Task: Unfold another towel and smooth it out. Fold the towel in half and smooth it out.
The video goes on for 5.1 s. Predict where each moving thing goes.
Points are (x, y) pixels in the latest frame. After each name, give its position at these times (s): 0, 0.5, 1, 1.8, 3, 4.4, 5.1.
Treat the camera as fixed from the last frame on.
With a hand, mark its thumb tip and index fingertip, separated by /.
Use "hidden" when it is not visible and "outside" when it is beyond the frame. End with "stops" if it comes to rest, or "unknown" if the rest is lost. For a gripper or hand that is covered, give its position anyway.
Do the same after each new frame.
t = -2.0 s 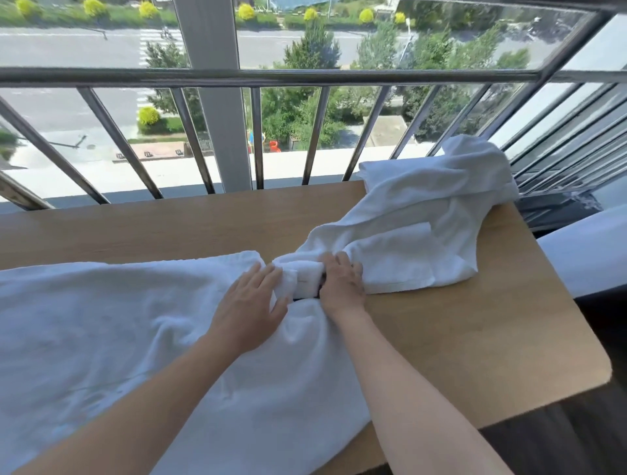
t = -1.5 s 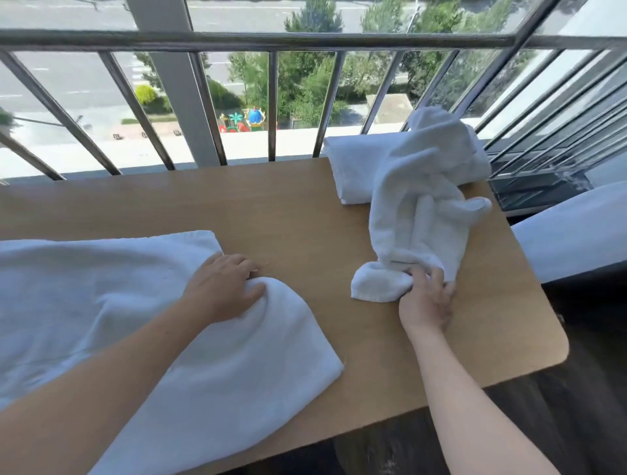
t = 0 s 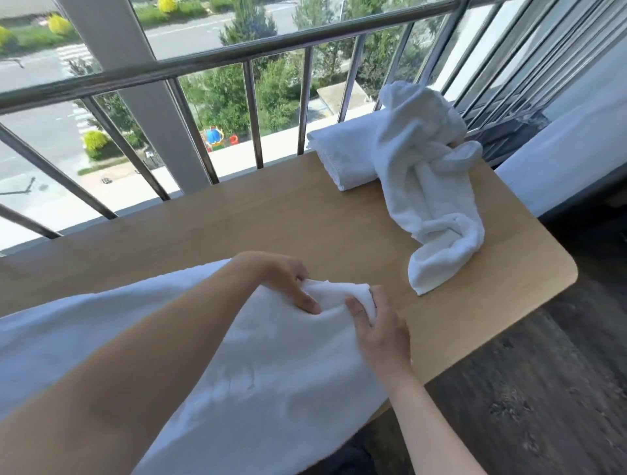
large white embossed towel: (181, 382) (215, 357) (218, 336) (228, 332) (175, 363) (199, 357) (211, 349)
left hand: (319, 312)/(305, 297) (332, 297)/(327, 281) (328, 213)/(322, 182) (318, 221)/(297, 190) (267, 332)/(248, 302) (249, 329)/(223, 305) (279, 358)/(261, 326)
right hand: (351, 295)/(361, 302) (350, 293)/(358, 292) (364, 281)/(376, 291) (372, 265)/(384, 264) (321, 303)/(326, 269) (363, 217)/(366, 225) (362, 217)/(365, 211)

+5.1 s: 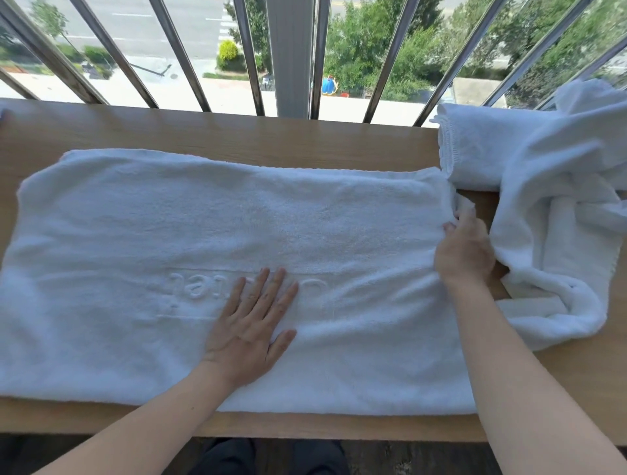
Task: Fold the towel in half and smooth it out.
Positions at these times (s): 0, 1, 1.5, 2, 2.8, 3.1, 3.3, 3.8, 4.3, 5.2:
large white embossed towel: (235, 279) (235, 283) (237, 286) (237, 281) (240, 277) (243, 276) (242, 275) (230, 275) (242, 286) (249, 275)
left hand: (292, 325)/(290, 283) (303, 336)/(316, 295) (291, 321)/(294, 281) (296, 326)/(300, 282) (296, 327)/(302, 279) (296, 327)/(300, 280) (297, 326)/(301, 280) (294, 322)/(299, 280) (172, 308)/(176, 268) (147, 174)/(145, 142)
right hand: (454, 226)/(462, 222) (463, 287)/(485, 296) (329, 301)/(342, 264) (389, 221)/(406, 194) (353, 255)/(382, 231) (400, 315)/(427, 289) (403, 313)/(441, 295) (422, 333)/(459, 314) (209, 278)/(232, 244) (213, 278)/(238, 242)

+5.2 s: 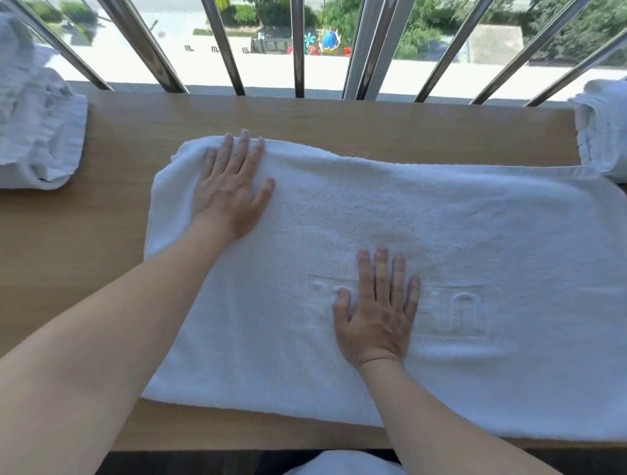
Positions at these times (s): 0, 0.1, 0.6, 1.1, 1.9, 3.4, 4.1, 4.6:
large white embossed towel: (392, 289) (392, 290) (389, 284) (387, 287) (390, 287) (359, 281) (362, 284) (363, 291)
left hand: (268, 179)/(255, 140) (275, 182)/(257, 144) (232, 193)/(210, 156) (309, 322)/(300, 276) (297, 299)/(285, 255) (425, 180)/(405, 152) (387, 221)/(399, 187) (463, 286)/(447, 238)
right hand: (348, 291)/(371, 251) (347, 290)/(371, 252) (347, 292)/(371, 251) (349, 292)/(372, 253) (350, 291)/(371, 252) (344, 292)/(368, 253) (357, 294)/(369, 255) (505, 307)/(520, 278)

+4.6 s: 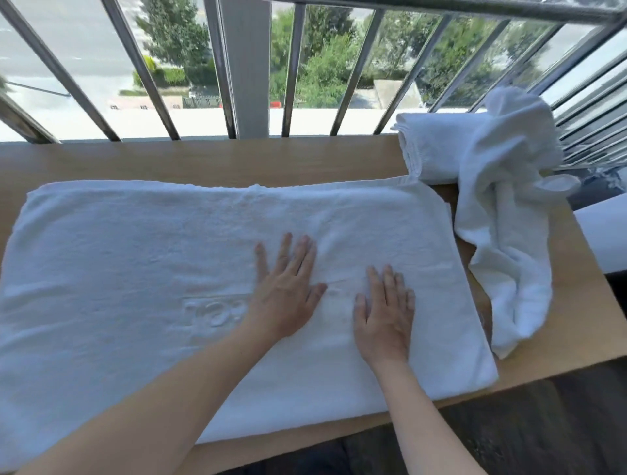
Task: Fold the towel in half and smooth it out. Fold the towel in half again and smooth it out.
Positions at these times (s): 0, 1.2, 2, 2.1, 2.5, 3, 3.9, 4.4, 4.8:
large white embossed towel: (240, 304) (330, 277) (213, 303) (184, 311) (104, 297) (110, 301) (120, 315) (118, 312) (121, 285)
left hand: (323, 282)/(310, 244) (448, 210)/(433, 196) (198, 184)/(198, 184) (140, 183)/(137, 183) (14, 185)/(5, 184) (33, 257)/(19, 238) (27, 407)/(18, 380) (45, 370)/(24, 325) (16, 266)/outside
right hand: (364, 295)/(374, 268) (429, 293)/(420, 277) (191, 337)/(208, 325) (124, 350)/(153, 333) outside outside (120, 358)/(122, 310) (145, 340)/(156, 315) (105, 339)/(133, 326)

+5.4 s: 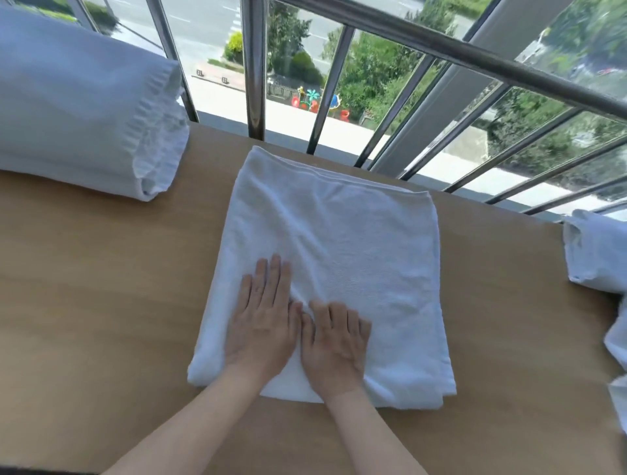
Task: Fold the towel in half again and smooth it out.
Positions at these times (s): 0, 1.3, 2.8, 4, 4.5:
large white embossed towel: (328, 279) (331, 281) (338, 278) (335, 280) (343, 289)
left hand: (291, 299)/(280, 262) (310, 305)/(303, 261) (306, 214)/(320, 191) (276, 323)/(276, 280) (313, 355)/(316, 313)
right hand: (309, 315)/(316, 306) (364, 212)/(369, 183) (312, 284)/(331, 255) (359, 338)/(372, 300) (378, 354)/(395, 317)

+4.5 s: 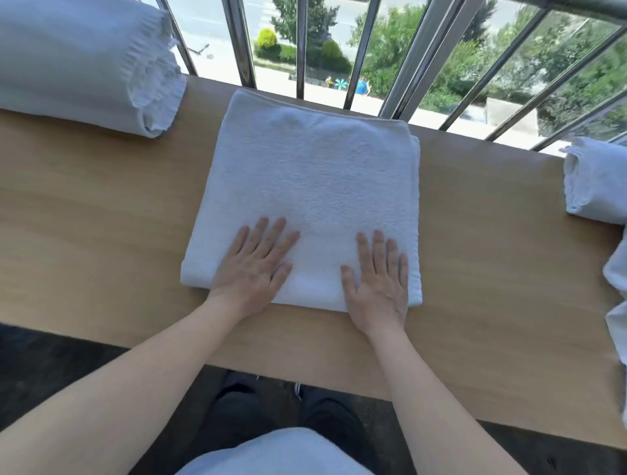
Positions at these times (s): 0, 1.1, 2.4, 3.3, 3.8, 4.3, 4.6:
large white embossed towel: (313, 206) (293, 229) (323, 172) (320, 163) (322, 168) (308, 150) (176, 72)
left hand: (286, 262)/(289, 226) (216, 290)/(211, 261) (259, 106)/(221, 118) (293, 132)/(285, 101) (266, 106)/(220, 136) (256, 51)/(227, 80) outside
right hand: (349, 266)/(366, 235) (327, 295)/(333, 275) (353, 138)/(354, 138) (350, 151)/(368, 124) (386, 141)/(408, 136) (396, 129)/(407, 133) (298, 30)/(319, 39)

